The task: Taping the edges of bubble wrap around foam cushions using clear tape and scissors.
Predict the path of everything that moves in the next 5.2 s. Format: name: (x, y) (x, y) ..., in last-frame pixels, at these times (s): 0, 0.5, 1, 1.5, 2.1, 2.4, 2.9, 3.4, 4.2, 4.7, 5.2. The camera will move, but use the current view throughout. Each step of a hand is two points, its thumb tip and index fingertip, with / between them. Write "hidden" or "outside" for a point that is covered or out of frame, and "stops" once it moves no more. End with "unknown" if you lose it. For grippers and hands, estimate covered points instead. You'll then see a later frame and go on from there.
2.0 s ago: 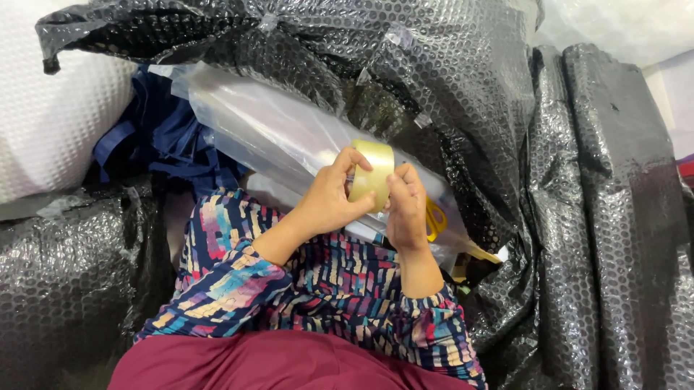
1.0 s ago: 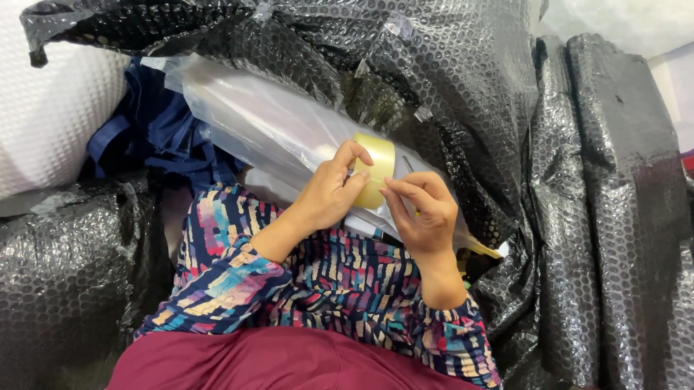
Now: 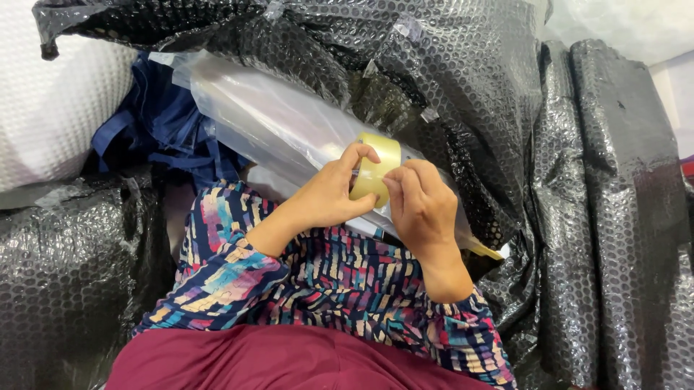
left hand: (369, 200)/(373, 162) (369, 200)/(375, 160) (375, 200)/(377, 158) (373, 196)/(375, 154) (374, 198)/(377, 155) (374, 200)/(378, 157) (376, 202)/(379, 159) (372, 199)/(378, 155) (369, 183)/(374, 159) (365, 175)/(368, 169) (371, 161)/(368, 164)
right hand: (386, 176)/(391, 175) (384, 174)/(389, 177) (392, 182)/(393, 179) (398, 173)/(396, 176) (387, 170)/(392, 172) (408, 166)/(397, 155) (388, 175)/(391, 176) (387, 176)/(390, 176) (388, 165)/(388, 166) (385, 166)/(383, 153) (384, 167)/(380, 167)

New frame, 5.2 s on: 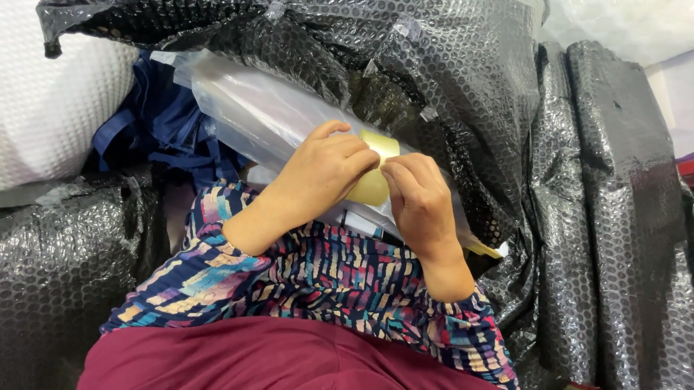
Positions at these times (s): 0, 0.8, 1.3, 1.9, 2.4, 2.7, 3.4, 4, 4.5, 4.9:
roll of clear yellowish tape: (373, 168) (375, 168) (383, 161) (383, 166) (384, 164) stops
left hand: (372, 160)/(369, 164) (383, 144)/(385, 144) (371, 164)/(376, 149) (369, 171)/(373, 158) (368, 174)/(372, 132) (379, 170)/(377, 155) (375, 167)/(382, 150) (387, 155)/(386, 159) (390, 148)/(394, 148) (395, 143)/(405, 137)
right hand: (385, 167)/(381, 166) (391, 155)/(388, 155) (391, 166)/(387, 161) (385, 174)/(387, 175) (394, 172)/(395, 174) (393, 170)/(394, 172) (390, 175)/(395, 168) (397, 165)/(395, 164) (404, 163)/(399, 166) (410, 159)/(404, 163)

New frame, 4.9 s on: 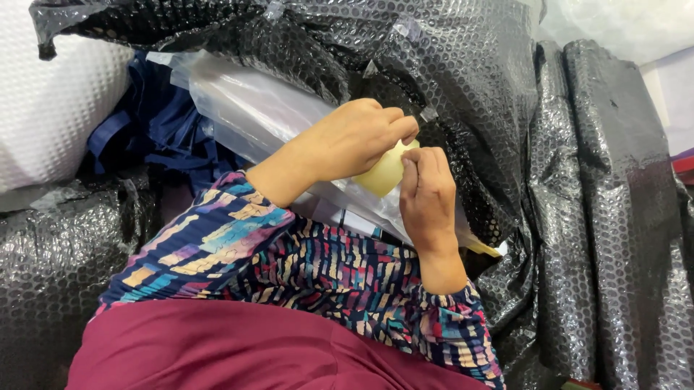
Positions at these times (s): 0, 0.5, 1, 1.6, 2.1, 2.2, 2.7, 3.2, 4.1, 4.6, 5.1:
left hand: (392, 142)/(402, 136) (387, 147)/(396, 139) (390, 148)/(404, 138) (404, 165)/(396, 147) (401, 159)/(398, 142) (400, 155)/(402, 140) (398, 162)/(397, 166) (399, 167)/(403, 168) (377, 173)/(377, 155) (383, 163)/(385, 158) (388, 151)/(393, 155)
right hand: (407, 158)/(402, 161) (410, 157)/(407, 158) (406, 158)/(404, 161) (407, 157)/(407, 159) (430, 157)/(424, 135) (434, 173)/(439, 159) (422, 220)/(433, 210) (396, 175)/(424, 154) (402, 167)/(405, 167) stops

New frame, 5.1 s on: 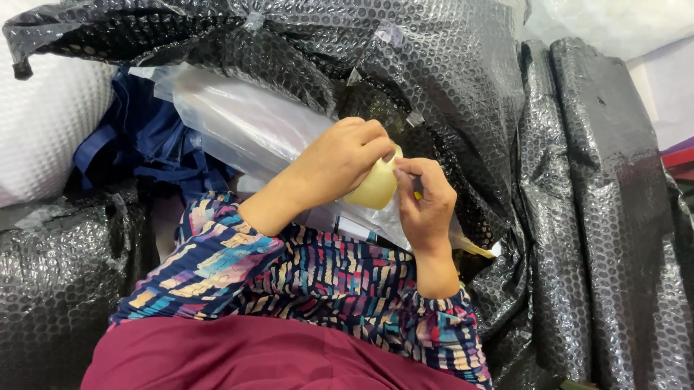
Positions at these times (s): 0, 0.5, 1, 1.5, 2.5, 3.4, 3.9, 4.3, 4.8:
roll of clear yellowish tape: (372, 175) (374, 176) (372, 178) (373, 182) (379, 190) (384, 178) (379, 184) stops
left hand: (381, 152)/(386, 156) (381, 157)/(387, 154) (392, 166)/(393, 153) (394, 164)/(395, 160) (397, 169)/(403, 156) (401, 160)/(408, 140) (398, 159)/(402, 165) (400, 169)/(405, 173) (400, 169)/(404, 172)
right hand: (395, 170)/(396, 169) (401, 160)/(401, 163) (404, 163)/(403, 161) (406, 182)/(429, 147) (410, 164)/(422, 148) (410, 160)/(429, 142) (413, 214)/(421, 210) (417, 219)/(432, 208) (426, 230)/(431, 216)

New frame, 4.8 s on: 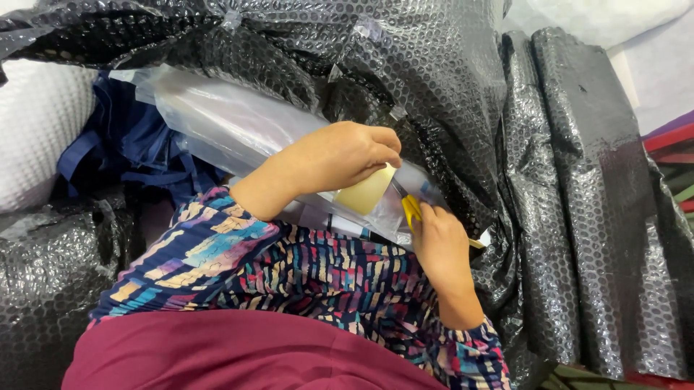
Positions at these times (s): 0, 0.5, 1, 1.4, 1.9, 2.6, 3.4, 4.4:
yellow-handled scissors: (408, 200) (428, 222) (439, 203) (428, 196) (426, 192) (427, 190) (430, 190) (414, 185)
small strip of clear tape: hidden hidden hidden hidden hidden hidden (401, 137) (405, 122)
left hand: (384, 165)/(389, 167) (379, 173)/(391, 166) (375, 157)/(388, 157) (373, 163)/(386, 165) (377, 160)/(394, 165) (377, 159)/(396, 161) (377, 162)/(407, 137) (386, 165)/(406, 116)
right hand: (416, 223)/(421, 209) (427, 242)/(429, 215) (446, 231)/(448, 194) (439, 224)/(438, 184) (436, 218)/(434, 180) (442, 214)/(433, 182) (443, 218)/(441, 180) (425, 212)/(425, 178)

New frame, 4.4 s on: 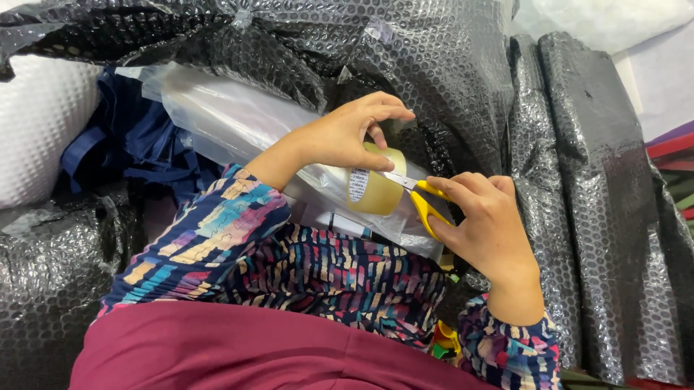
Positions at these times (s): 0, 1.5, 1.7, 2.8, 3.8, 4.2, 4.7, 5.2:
roll of clear yellowish tape: (376, 180) (358, 179) (358, 176) (362, 175) (368, 175) (371, 189) (514, 204) (506, 163)
yellow-handled scissors: (416, 188) (398, 193) (395, 191) hidden (401, 192) stops
small strip of clear tape: (408, 124) (394, 122) (390, 118) (363, 127) (343, 132) (337, 130) (497, 153) (462, 173)
left hand: (388, 167)/(408, 117) (386, 158)/(395, 120) (381, 154)/(386, 114) (367, 156)/(364, 118) (361, 167)/(342, 126) (356, 163)/(337, 125) (488, 198)/(492, 143) (434, 183)/(459, 164)
right hand: (427, 215)/(427, 180) (397, 206)/(413, 196) (394, 212)/(400, 199) (370, 163)/(371, 162) (397, 159)/(385, 146) (410, 189)/(414, 173) (496, 228)/(587, 214) (539, 157)/(557, 141)

